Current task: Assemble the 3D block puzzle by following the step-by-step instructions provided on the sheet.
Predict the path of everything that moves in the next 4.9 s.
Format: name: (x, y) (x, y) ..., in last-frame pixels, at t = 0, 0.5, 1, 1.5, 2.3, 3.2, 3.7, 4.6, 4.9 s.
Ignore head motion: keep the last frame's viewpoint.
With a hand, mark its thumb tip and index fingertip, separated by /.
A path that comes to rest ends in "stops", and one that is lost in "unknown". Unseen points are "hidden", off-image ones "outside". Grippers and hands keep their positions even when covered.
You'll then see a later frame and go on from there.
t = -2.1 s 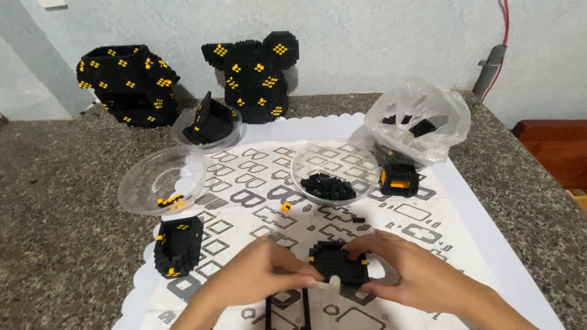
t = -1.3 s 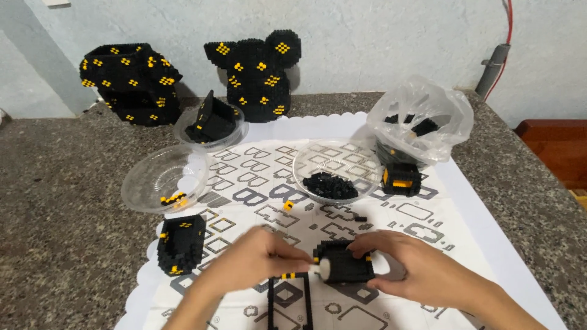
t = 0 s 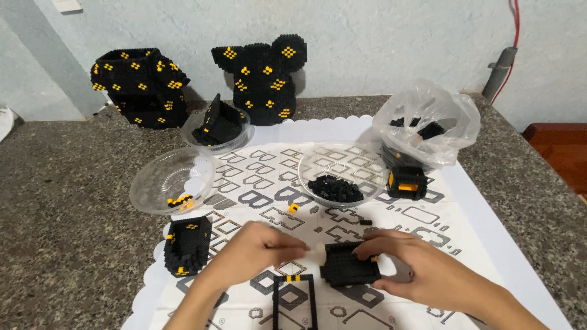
black hollow block shell with yellow accents: (350, 264) (350, 264) (350, 265) (348, 266) (348, 263) (357, 268) (356, 278) (353, 277) (344, 277)
small white plastic hammer: (316, 253) (314, 229) (319, 240) (321, 248) (317, 243) (320, 231) (333, 255) (318, 241) (316, 229)
left hand: (304, 253)/(309, 252) (298, 237)/(306, 237) (307, 245)/(314, 237) (311, 250)/(305, 263) (306, 248)/(308, 248) (308, 238)/(309, 250) (317, 254)/(326, 259) (309, 246)/(309, 253) (304, 238)/(310, 238)
right hand: (376, 283)/(357, 258) (376, 281)/(358, 259) (376, 280)/(358, 260) (372, 281)/(356, 261) (336, 296)/(357, 226) (383, 298)/(347, 228) (370, 319)/(348, 229) (374, 309)/(349, 233) (354, 307)/(351, 241)

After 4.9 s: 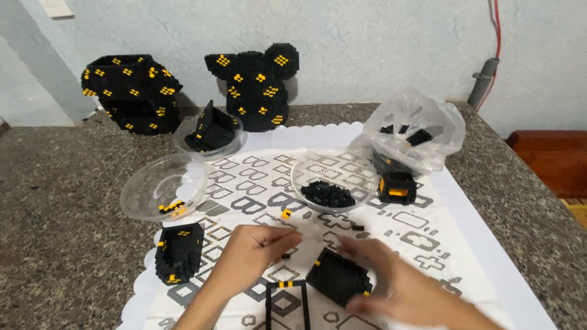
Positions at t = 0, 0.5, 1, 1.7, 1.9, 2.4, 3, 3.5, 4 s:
small white plastic hammer: (311, 230) (310, 251) (318, 276) (313, 268) (320, 273) (319, 242) (320, 241) (326, 260) (317, 247)
left hand: (299, 239)/(304, 240) (272, 269)/(268, 268) (305, 274)/(303, 283) (298, 268)/(304, 266) (307, 273)/(308, 276) (306, 244)/(312, 252) (309, 245)/(307, 262) (318, 261)/(289, 276) (305, 251)/(301, 265)

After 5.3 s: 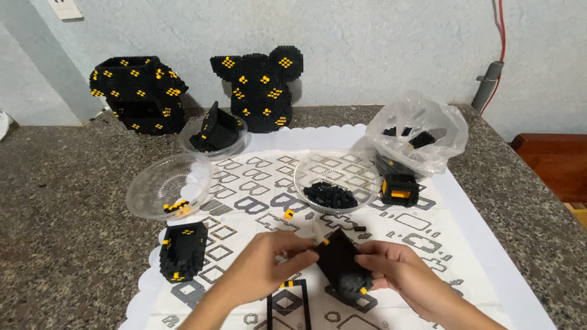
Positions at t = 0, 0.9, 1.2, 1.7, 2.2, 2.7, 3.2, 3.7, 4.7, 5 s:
black hollow block shell with yellow accents: (342, 265) (341, 260) (339, 263) (332, 275) stops
thin black and yellow block frame: (288, 307) (300, 294) (301, 292) (307, 283) (311, 279) (308, 275) (308, 277) (315, 277) (334, 276) (332, 276)
left hand: (315, 255)/(310, 264) (299, 265)/(305, 260) (302, 261)/(311, 259) (306, 254)/(316, 245) (309, 250)/(317, 242) (300, 248)/(313, 241) (299, 249)/(311, 241) (304, 249)/(313, 244) (318, 249)/(326, 245) (317, 249)/(324, 246)
right hand: (358, 259)/(347, 255) (358, 264)/(343, 249) (354, 268)/(343, 238) (347, 282)/(334, 237) (347, 281)/(333, 242) (348, 278)/(335, 243) (350, 278)/(335, 244) (349, 277)/(337, 244) (353, 271)/(336, 243) (352, 271)/(336, 243)

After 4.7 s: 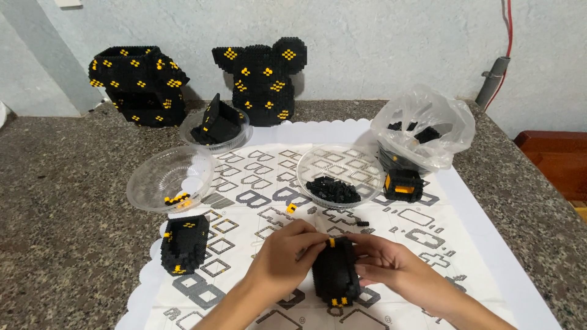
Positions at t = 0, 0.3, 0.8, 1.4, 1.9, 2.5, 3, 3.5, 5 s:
small white plastic hammer: (321, 225) (320, 225) (320, 225) (321, 225) (320, 224) (320, 225) (320, 228) (319, 229) (333, 240)
left hand: (321, 244)/(329, 240) (319, 244)/(326, 241) (320, 244)/(327, 243) (322, 247)/(328, 243) (325, 245)/(332, 243) (325, 245)/(327, 247) (324, 249)/(327, 247) (311, 239)/(312, 232) (320, 245)/(328, 240)

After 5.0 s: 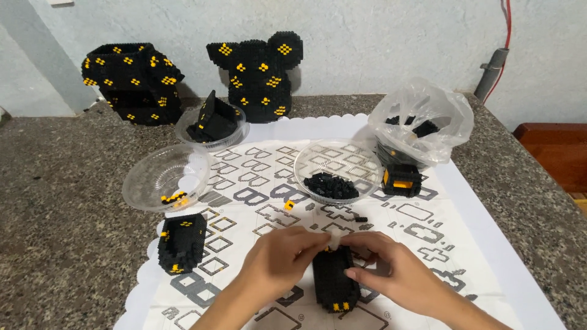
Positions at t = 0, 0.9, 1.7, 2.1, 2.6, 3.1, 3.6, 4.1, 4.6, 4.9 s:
black hollow block shell with yellow accents: (336, 279) (335, 279) (336, 278) (343, 279) (367, 269) (363, 260) (361, 256) stops
small white plastic hammer: (334, 238) (327, 240) (332, 237) (324, 229) (332, 237) (341, 253) (340, 265) (342, 267) (340, 262) (345, 269)
left hand: (321, 244)/(329, 238) (319, 244)/(322, 240) (321, 241)/(331, 238) (316, 236)/(319, 233) (322, 243)/(326, 240) (333, 256)/(335, 254) (332, 270)/(334, 267) (333, 272)/(337, 268) (332, 266)/(338, 261) (334, 273)/(339, 267)
right hand: (349, 271)/(340, 243) (350, 272)/(340, 245) (351, 270)/(342, 245) (366, 272)/(341, 245) (354, 297)/(353, 269) (350, 282)/(352, 278) (350, 277)/(346, 246) (351, 280)/(347, 257) (357, 275)/(344, 243) (352, 277)/(342, 244)

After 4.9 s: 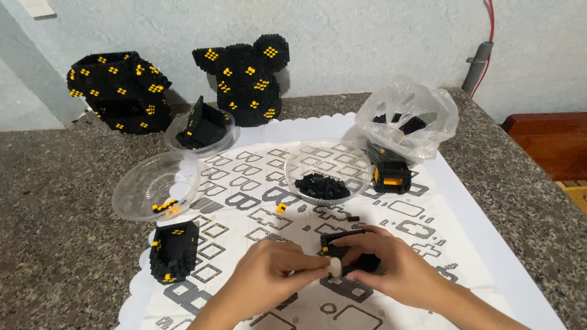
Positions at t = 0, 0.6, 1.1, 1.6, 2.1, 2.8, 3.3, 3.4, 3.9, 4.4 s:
black hollow block shell with yellow accents: (350, 253) (347, 256) (348, 256) (347, 255) (349, 256) (337, 257) (333, 260) (333, 261) (332, 258) (337, 252)
small white plastic hammer: (334, 268) (339, 256) (340, 257) (343, 269) (338, 265) (341, 262) (337, 255) (336, 254) (338, 268) (332, 256)
left hand: (323, 272)/(329, 266) (328, 265)/(333, 256) (329, 265)/(332, 257) (334, 276)/(341, 269) (329, 271)/(338, 263) (333, 270)/(338, 270) (328, 260)/(308, 276) (330, 259)/(302, 275) (328, 277)/(332, 279) (322, 264)/(328, 254)
right hand: (343, 275)/(332, 244) (350, 277)/(337, 244) (350, 276)/(341, 246) (352, 277)/(338, 247) (364, 275)/(342, 244) (355, 278)/(334, 234) (349, 282)/(335, 244) (351, 281)/(337, 245) (348, 282)/(336, 254) (338, 291)/(342, 236)

